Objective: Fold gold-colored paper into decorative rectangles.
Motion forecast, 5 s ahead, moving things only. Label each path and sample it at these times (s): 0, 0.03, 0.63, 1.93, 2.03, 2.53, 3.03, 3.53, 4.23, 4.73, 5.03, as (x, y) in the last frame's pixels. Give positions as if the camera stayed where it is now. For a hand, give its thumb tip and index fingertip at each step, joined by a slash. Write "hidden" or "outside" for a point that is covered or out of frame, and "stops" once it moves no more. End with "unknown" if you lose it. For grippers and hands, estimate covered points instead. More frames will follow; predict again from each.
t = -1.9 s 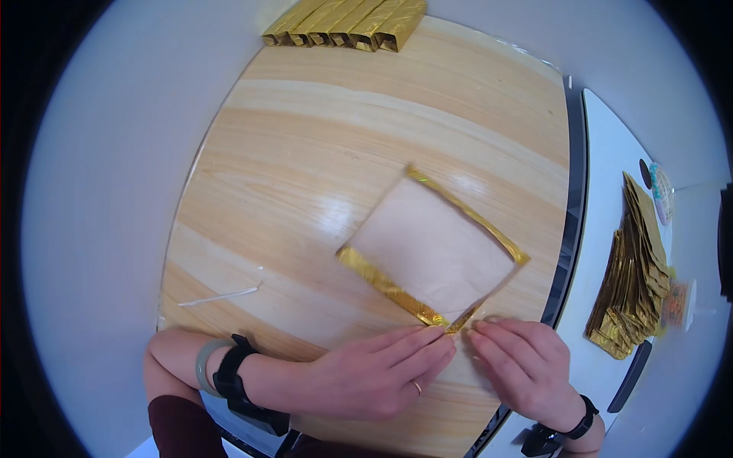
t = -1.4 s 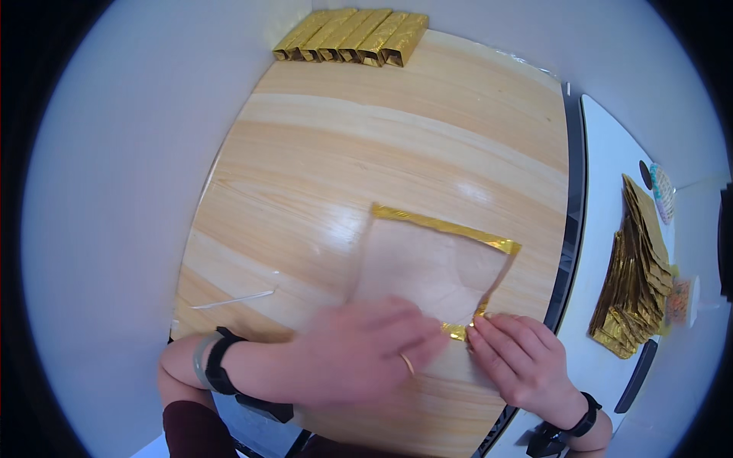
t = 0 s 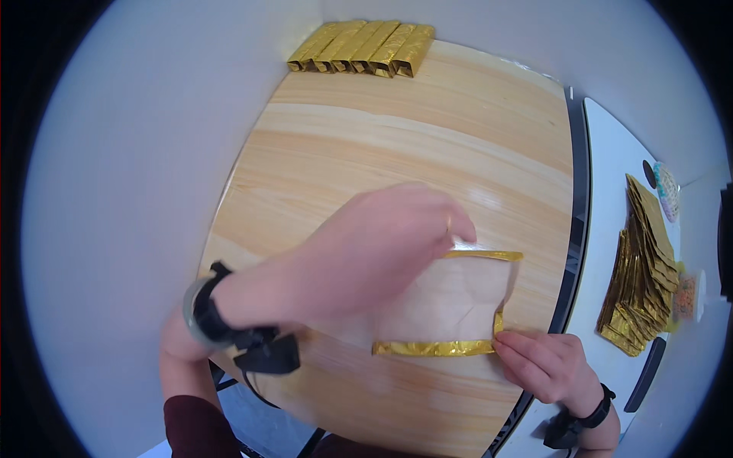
gold foil paper sheet: (443, 303) (438, 308) (439, 324) (441, 331) (440, 332) (436, 332) (439, 320) (434, 326) (442, 304) (436, 294) (439, 294)
left hand: (440, 269)/(457, 260) (446, 253)/(462, 243) (473, 255)/(475, 248) (449, 262)/(456, 264) (446, 265)/(453, 266) (442, 263)/(455, 267) (446, 262)/(454, 258) (442, 268)/(459, 256) (397, 297)/(413, 289) (383, 367)/(390, 357) (384, 362)/(391, 353)
right hand: (514, 358)/(502, 343) (512, 358)/(501, 344) (521, 341)/(517, 333) (505, 300)/(480, 255) (506, 294)/(480, 251) (495, 283)/(483, 250) (524, 328)/(525, 311) (520, 353)/(505, 333) (514, 345)/(500, 329) (512, 336)/(502, 320) (514, 335)/(507, 318)

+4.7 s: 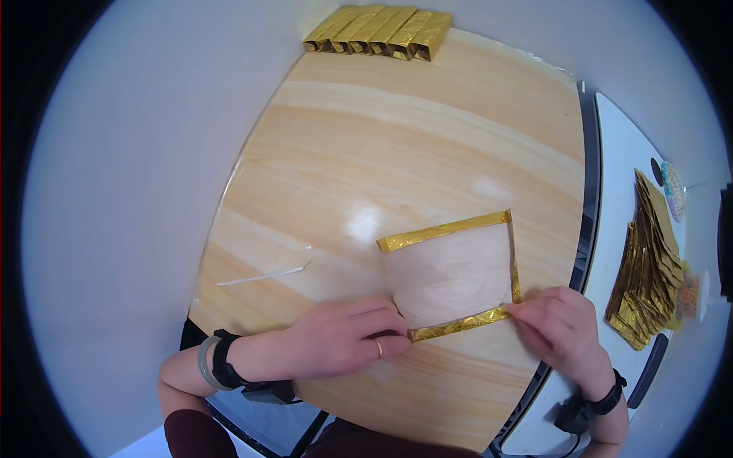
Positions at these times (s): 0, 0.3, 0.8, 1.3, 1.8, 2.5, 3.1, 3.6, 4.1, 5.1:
gold foil paper sheet: (451, 275) (454, 275) (457, 272) (457, 268) (463, 283) stops
left hand: (394, 349)/(402, 339) (396, 343)/(403, 333) (391, 340)/(406, 329) (392, 336)/(414, 319) (392, 342)/(401, 336) (395, 341)/(395, 331) (402, 352)/(403, 338) (399, 351)/(399, 338) (405, 348)/(402, 335) (402, 347)/(394, 336)
right hand: (524, 322)/(516, 304) (526, 321)/(521, 302) (530, 325)/(518, 309) (525, 331)/(519, 312) (524, 342)/(513, 329) (523, 353)/(510, 334) (475, 357)/(457, 338) (457, 356)/(439, 343) (458, 345)/(448, 331) (455, 343)/(451, 327)

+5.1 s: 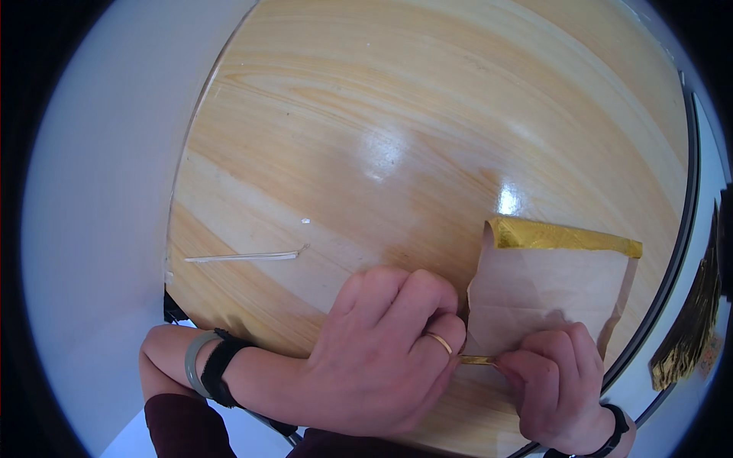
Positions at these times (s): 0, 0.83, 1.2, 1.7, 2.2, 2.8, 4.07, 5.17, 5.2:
gold foil paper sheet: (546, 295) (539, 298) (532, 292) (545, 297) (545, 295) (544, 302) (542, 303) (533, 304) (532, 305)
left hand: (440, 360)/(436, 358) (423, 387)/(454, 363) (449, 366)/(481, 363) (442, 371)/(490, 371) (472, 364)/(510, 361) (489, 357)/(510, 351) (472, 350)/(535, 364) (449, 362)/(525, 360) (446, 364)/(523, 361)
right hand: (505, 362)/(513, 355) (580, 379)/(617, 369) (579, 379)/(583, 368) (585, 373)/(589, 359) (578, 375)/(579, 363) (574, 371)/(582, 356) (581, 369)/(596, 361) (570, 380)/(558, 356) (571, 379)/(557, 356)

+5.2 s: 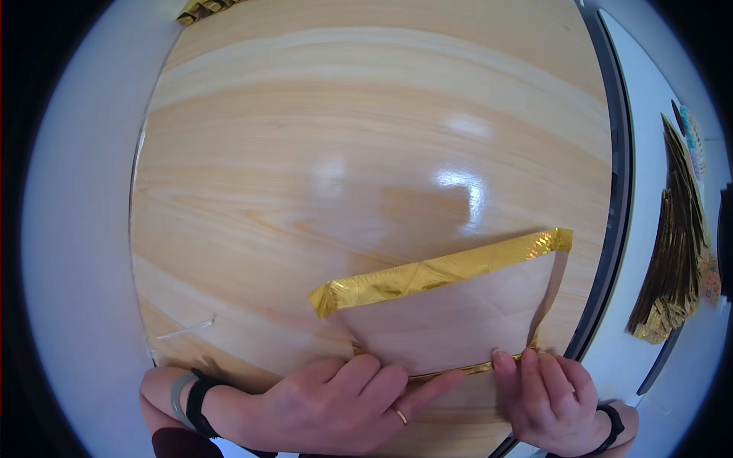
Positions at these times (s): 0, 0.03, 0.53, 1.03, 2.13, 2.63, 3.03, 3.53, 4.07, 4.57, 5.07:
gold foil paper sheet: (449, 314) (448, 314) (450, 311) (457, 309) (462, 300) (454, 300) (456, 294) (455, 287) (459, 291) (464, 293) (457, 289)
left hand: (374, 385)/(452, 371) (372, 388)/(450, 372) (369, 380)/(437, 367) (363, 380)/(369, 378) (375, 369)/(381, 290) (373, 364)/(378, 286) (376, 355)/(381, 332) (375, 358)/(379, 355) (376, 356)/(384, 324) (381, 366)/(369, 367) (365, 371)/(371, 362)
right hand: (525, 376)/(494, 358) (526, 375)/(493, 358) (525, 376)/(492, 358) (527, 380)/(511, 357) (536, 344)/(522, 340) (532, 353)/(536, 332) (531, 348)/(543, 327) (523, 349)/(529, 337) (525, 339)/(548, 323) (543, 352)/(540, 340) (529, 330)/(531, 326)

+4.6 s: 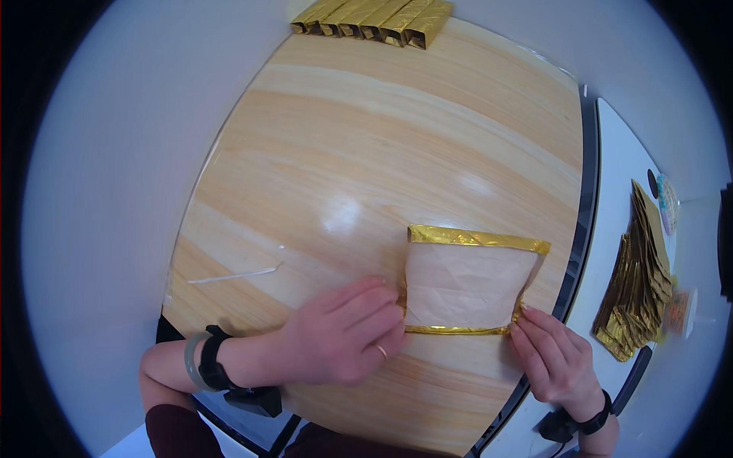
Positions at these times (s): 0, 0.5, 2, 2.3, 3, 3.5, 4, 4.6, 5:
gold foil paper sheet: (470, 283) (465, 279) (465, 274) (462, 274) (465, 275) (463, 272) (471, 273) (488, 309) (497, 289)
left hand: (400, 334)/(396, 327) (387, 336)/(398, 324) (397, 272)/(401, 254) (401, 248)/(404, 241) (399, 256)/(405, 248) (398, 250)/(401, 241) (400, 261)/(402, 251) (383, 271)/(402, 271) (380, 293)/(426, 286)
right hand: (523, 343)/(522, 329) (512, 326)/(515, 315) (530, 290)/(534, 280) (524, 268)/(527, 260) (524, 269)/(530, 261) (524, 269)/(529, 254) (536, 279)/(546, 268) (566, 324)/(565, 317) (568, 321)/(570, 299)

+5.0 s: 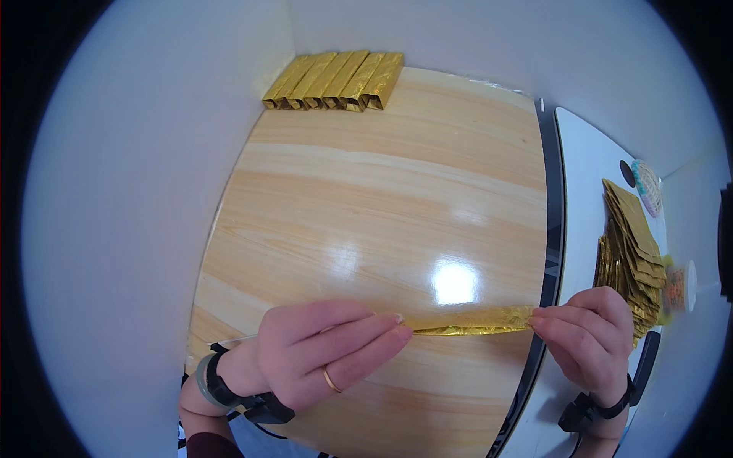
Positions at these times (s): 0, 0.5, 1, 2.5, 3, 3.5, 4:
gold foil paper sheet: (464, 322) (451, 318) (461, 316) (449, 312) (451, 312) (452, 310) (442, 315)
left hand: (363, 338)/(396, 329) (385, 352)/(421, 348) (414, 348)/(457, 338) (438, 409)/(480, 350) (444, 410)/(483, 350) unknown
right hand: (546, 335)/(539, 316) (519, 335)/(502, 321) (515, 340)/(481, 327) (535, 289)/(519, 268) (526, 283)/(494, 251) (545, 274)/(482, 261) (520, 322)/(525, 303)

